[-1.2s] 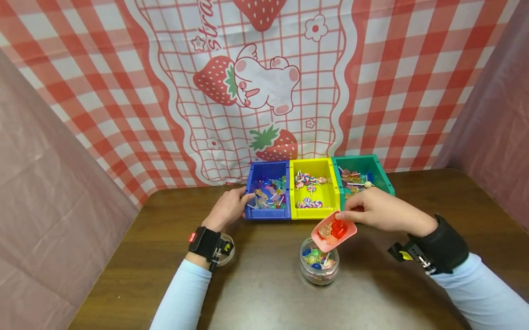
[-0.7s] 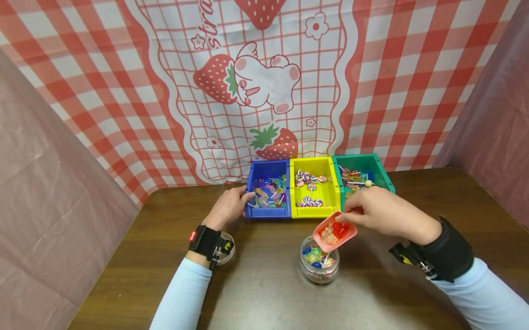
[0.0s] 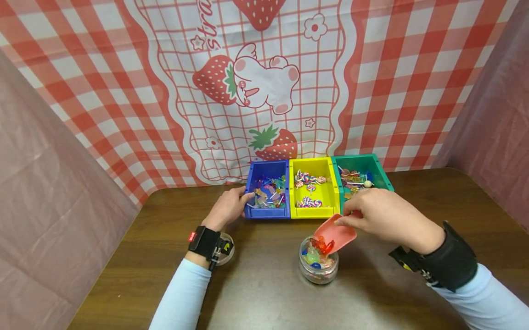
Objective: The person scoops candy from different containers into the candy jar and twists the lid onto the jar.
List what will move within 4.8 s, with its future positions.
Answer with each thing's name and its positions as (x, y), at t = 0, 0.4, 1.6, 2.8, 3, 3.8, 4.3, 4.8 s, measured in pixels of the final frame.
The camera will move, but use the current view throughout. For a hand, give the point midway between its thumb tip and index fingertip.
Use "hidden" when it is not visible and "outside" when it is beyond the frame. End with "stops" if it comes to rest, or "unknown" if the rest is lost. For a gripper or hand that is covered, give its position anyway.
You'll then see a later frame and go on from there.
pink plastic scoop: (338, 232) (339, 230) (339, 235) (370, 184) (366, 193) (365, 197) stops
right hand: (344, 224) (347, 222) (351, 225) (385, 185) (380, 192) (374, 210) (369, 221) (369, 219)

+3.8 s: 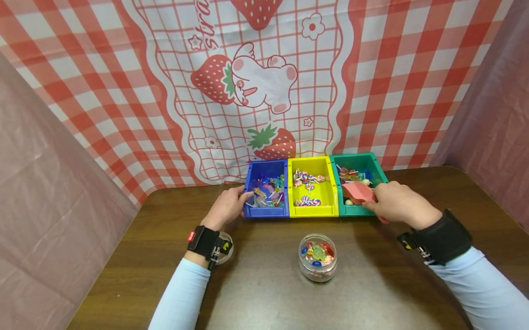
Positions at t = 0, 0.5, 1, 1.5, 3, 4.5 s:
cream round jar lid: (221, 247) (221, 247) (221, 247) (221, 247) (223, 248) (280, 232)
left hand: (258, 191) (258, 191) (258, 192) (254, 197) (240, 249) (290, 230)
right hand: (372, 208) (367, 219) (367, 218) (376, 204) (327, 251) (324, 254)

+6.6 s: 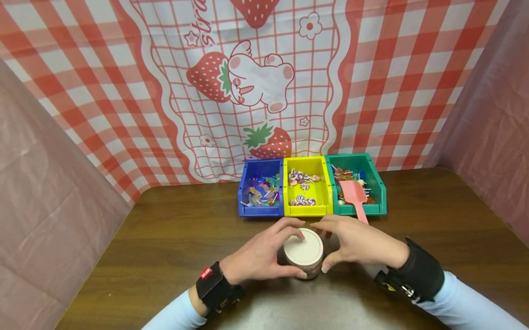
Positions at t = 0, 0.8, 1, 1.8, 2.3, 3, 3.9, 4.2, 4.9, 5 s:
right hand: (317, 247) (315, 257) (315, 257) (309, 259) (310, 257) (311, 258) (312, 257) (313, 260) (309, 260) (308, 260)

